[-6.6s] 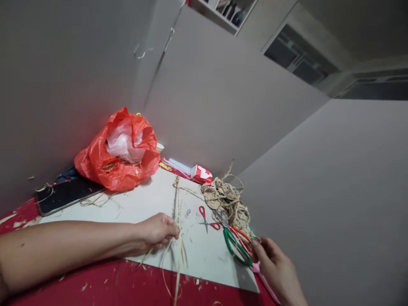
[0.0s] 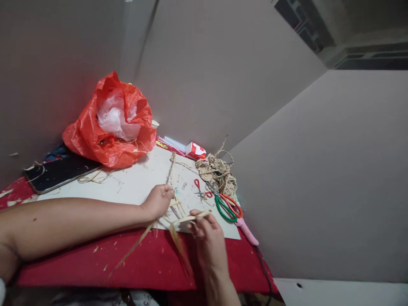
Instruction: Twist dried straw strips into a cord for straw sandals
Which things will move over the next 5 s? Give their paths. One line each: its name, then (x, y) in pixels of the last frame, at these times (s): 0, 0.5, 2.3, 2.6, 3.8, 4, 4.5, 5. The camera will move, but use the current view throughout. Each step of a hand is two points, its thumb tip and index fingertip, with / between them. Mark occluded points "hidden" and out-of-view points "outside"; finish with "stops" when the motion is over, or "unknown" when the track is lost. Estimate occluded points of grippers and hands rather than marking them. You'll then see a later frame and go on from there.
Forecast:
braided straw cord: (170, 178) (171, 177) (180, 185) (182, 185) (180, 187) (180, 186) (182, 186) (182, 181)
wide dried straw strip: (178, 224) hidden (113, 147) stops
narrow dried straw strip: hidden hidden (258, 231) (208, 235) (174, 228) (168, 228) (170, 231) (165, 223)
left hand: (175, 192)/(173, 199) (176, 192)/(172, 199) (187, 199)/(180, 206) (188, 199)/(179, 204) (186, 198)/(179, 206) (186, 198)/(179, 207) (186, 199)/(180, 205) (184, 195)/(179, 204)

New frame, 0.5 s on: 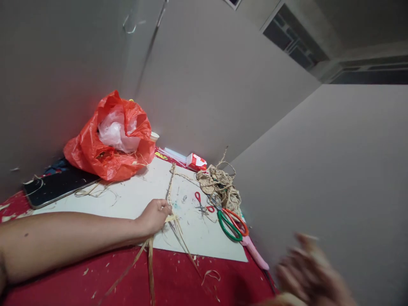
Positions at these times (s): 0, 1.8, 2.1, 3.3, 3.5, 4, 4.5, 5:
braided straw cord: (170, 190) (178, 199) (180, 199) (178, 202) (178, 201) (180, 200) stops
narrow dried straw strip: hidden (260, 256) (208, 256) (171, 247) (164, 247) (166, 250) (161, 242) (161, 248)
left hand: (174, 206)/(170, 214) (185, 215)/(178, 222) (186, 215)/(177, 220) (184, 214)/(177, 222) (184, 214)/(177, 223) (184, 214)/(177, 222) (182, 210)/(177, 220) (177, 217)/(177, 227)

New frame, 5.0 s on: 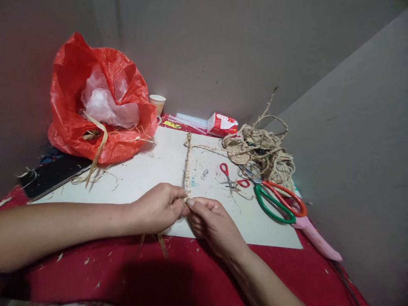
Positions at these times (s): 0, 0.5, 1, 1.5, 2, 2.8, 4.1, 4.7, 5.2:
narrow dried straw strip: (162, 244) (172, 243) (183, 242) (191, 244) (195, 238) (215, 237) (219, 241) (217, 244) (222, 243)
left hand: (184, 204)/(184, 217) (182, 217)/(185, 214) (187, 199)/(194, 187) (181, 203)/(183, 211) (193, 199)/(188, 200) (191, 203)/(186, 202) (189, 208)/(189, 205) (183, 211)/(182, 214) (177, 208)/(179, 212)
right hand: (188, 198)/(192, 217) (184, 201)/(198, 220) (188, 199)/(196, 216) (186, 202)/(192, 216) (191, 200)/(190, 213) (188, 203)/(198, 223) (189, 202)/(200, 224) (186, 206)/(197, 226) (189, 203)/(202, 226)

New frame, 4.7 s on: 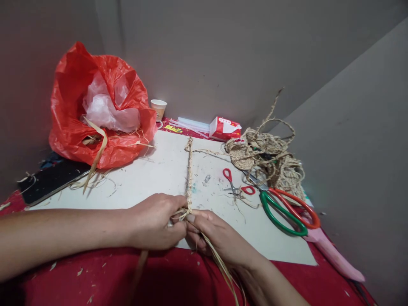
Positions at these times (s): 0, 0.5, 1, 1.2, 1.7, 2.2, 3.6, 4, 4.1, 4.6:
braided straw cord: (189, 185) (192, 185) (191, 187) (191, 188) (190, 189) (191, 191) (189, 189) (189, 189) (191, 177) (189, 188)
narrow dried straw strip: (218, 259) (224, 259) (226, 270) hidden hidden hidden hidden hidden hidden hidden
left hand: (182, 221)/(180, 224) (176, 217)/(178, 221) (192, 214)/(176, 223) (192, 214)/(185, 228) (189, 218)/(185, 234) (195, 223)/(190, 237) (171, 236)/(173, 240) unknown
right hand: (186, 215)/(197, 238) (188, 213)/(202, 238) (186, 217)/(198, 239) (188, 218)/(190, 235) (191, 221)/(199, 243) (180, 241)/(178, 250) (187, 213)/(196, 239) (187, 216)/(189, 236) (189, 215)/(194, 236) (187, 219)/(189, 239)

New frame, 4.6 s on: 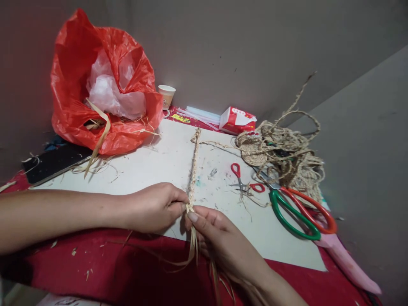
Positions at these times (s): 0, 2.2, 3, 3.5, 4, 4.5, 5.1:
left hand: (188, 209)/(191, 229) (201, 209)/(188, 220) (188, 211)/(175, 223) (175, 236)/(181, 230) (188, 204)/(195, 199) (193, 215)/(191, 228) (192, 214)/(178, 223)
right hand: (187, 210)/(188, 230) (215, 253)/(205, 269) (192, 207)/(202, 236) (187, 211)/(198, 238) (190, 210)/(191, 229) (188, 214)/(189, 233) (188, 221)/(197, 239)

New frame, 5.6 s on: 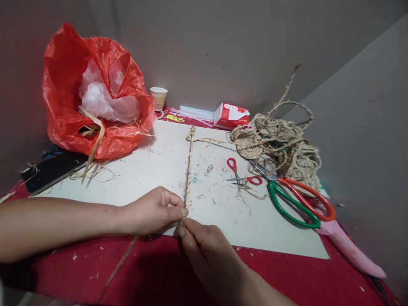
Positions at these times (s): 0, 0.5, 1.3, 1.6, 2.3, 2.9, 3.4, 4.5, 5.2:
braided straw cord: (189, 180) (190, 179) (189, 179) (187, 180) (190, 177) (189, 180) (189, 181) (195, 182) (192, 192)
left hand: (192, 214)/(182, 227) (195, 212)/(178, 222) (182, 213)/(171, 223) (171, 231)/(173, 234) (191, 208)/(192, 210) (187, 216)/(179, 227) (188, 218)/(176, 227) (206, 222)/(189, 233) (172, 229)/(161, 234)

